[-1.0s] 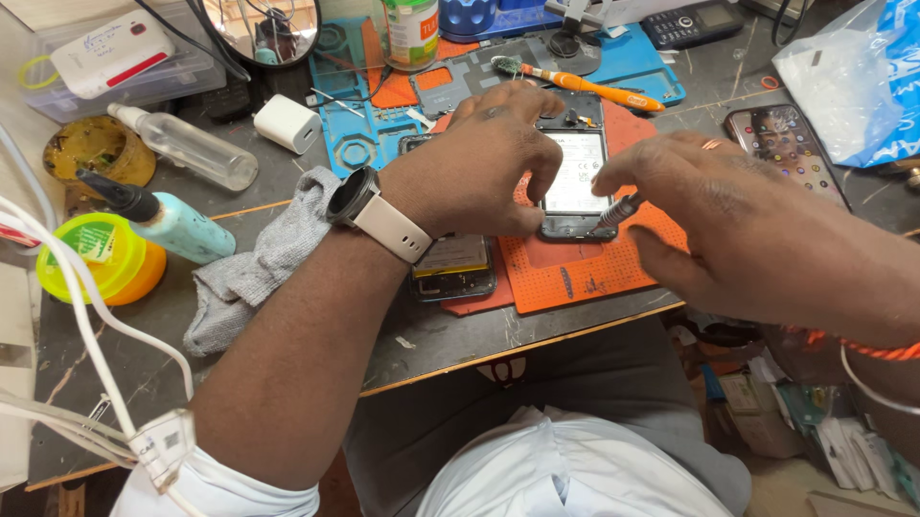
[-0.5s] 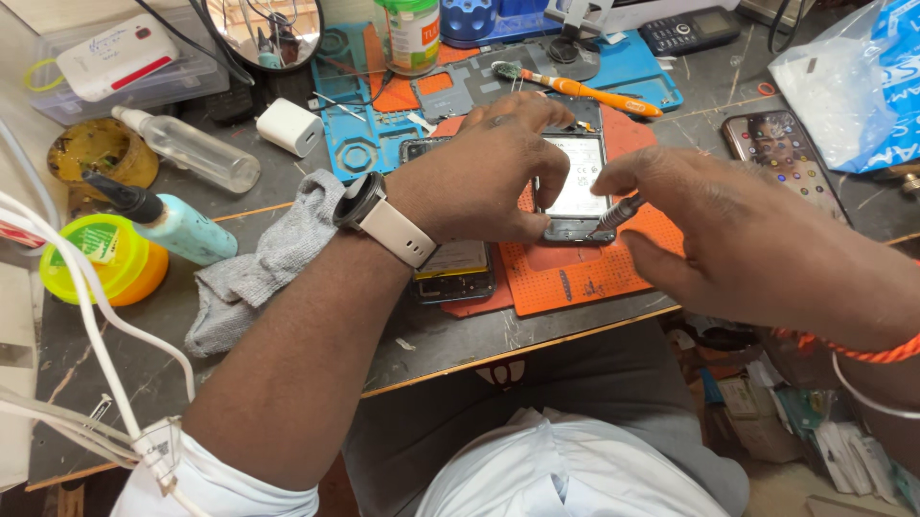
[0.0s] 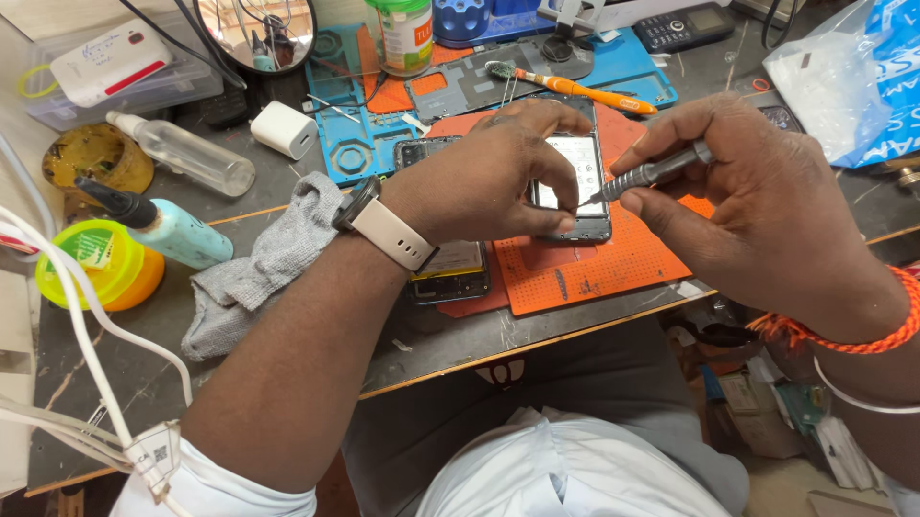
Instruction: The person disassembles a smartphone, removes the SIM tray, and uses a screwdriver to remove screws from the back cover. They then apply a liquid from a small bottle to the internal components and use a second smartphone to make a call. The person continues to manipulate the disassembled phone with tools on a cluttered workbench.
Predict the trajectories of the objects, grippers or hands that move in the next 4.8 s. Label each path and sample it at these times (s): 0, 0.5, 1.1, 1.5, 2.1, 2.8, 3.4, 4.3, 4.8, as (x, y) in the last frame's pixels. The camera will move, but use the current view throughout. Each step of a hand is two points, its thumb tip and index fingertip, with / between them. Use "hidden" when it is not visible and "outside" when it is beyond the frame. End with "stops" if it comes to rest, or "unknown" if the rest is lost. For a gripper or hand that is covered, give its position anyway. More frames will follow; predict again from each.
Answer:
silver precision screwdriver: (645, 175) (629, 198) (590, 211) (599, 203) (613, 194) (634, 202) (625, 210) stops
left hand: (565, 241)/(561, 217) (522, 237)/(512, 222) (523, 234)/(520, 210) (527, 236)/(522, 213) (543, 252)/(551, 206) (545, 234)/(521, 198) (551, 225)/(526, 197) stops
right hand: (636, 199)/(650, 150) (622, 222)/(631, 179) (586, 244)/(580, 184) (600, 234)/(591, 187) (600, 218)/(605, 169) (615, 231)/(636, 196) (765, 259)/(867, 172) (749, 274)/(829, 174) (762, 287)/(827, 199)

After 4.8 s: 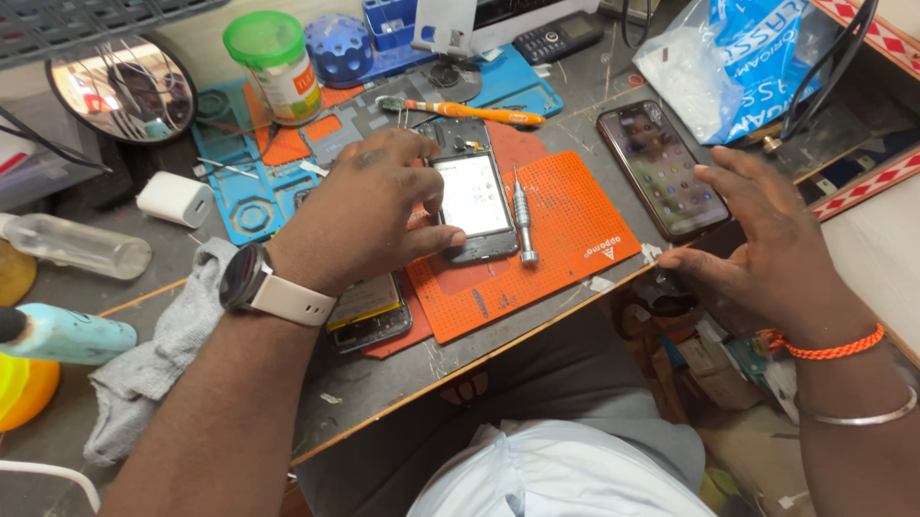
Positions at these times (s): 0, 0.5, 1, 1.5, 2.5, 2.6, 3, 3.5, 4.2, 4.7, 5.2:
left hand: (459, 246)/(423, 221) (459, 245)/(424, 225) (458, 246)/(421, 223) (461, 248)/(420, 224) (474, 267)/(441, 212) (475, 267)/(442, 211) (476, 265)/(439, 213) (473, 260)/(444, 210) stops
right hand: (665, 262)/(699, 170) (676, 213)/(724, 155) (665, 204)/(720, 145) (648, 236)/(690, 131) (614, 191)/(633, 111) (619, 192)/(644, 102) (659, 263)/(701, 164) (664, 280)/(692, 202) (666, 265)/(704, 185) (660, 280)/(690, 192) (654, 290)/(672, 207)

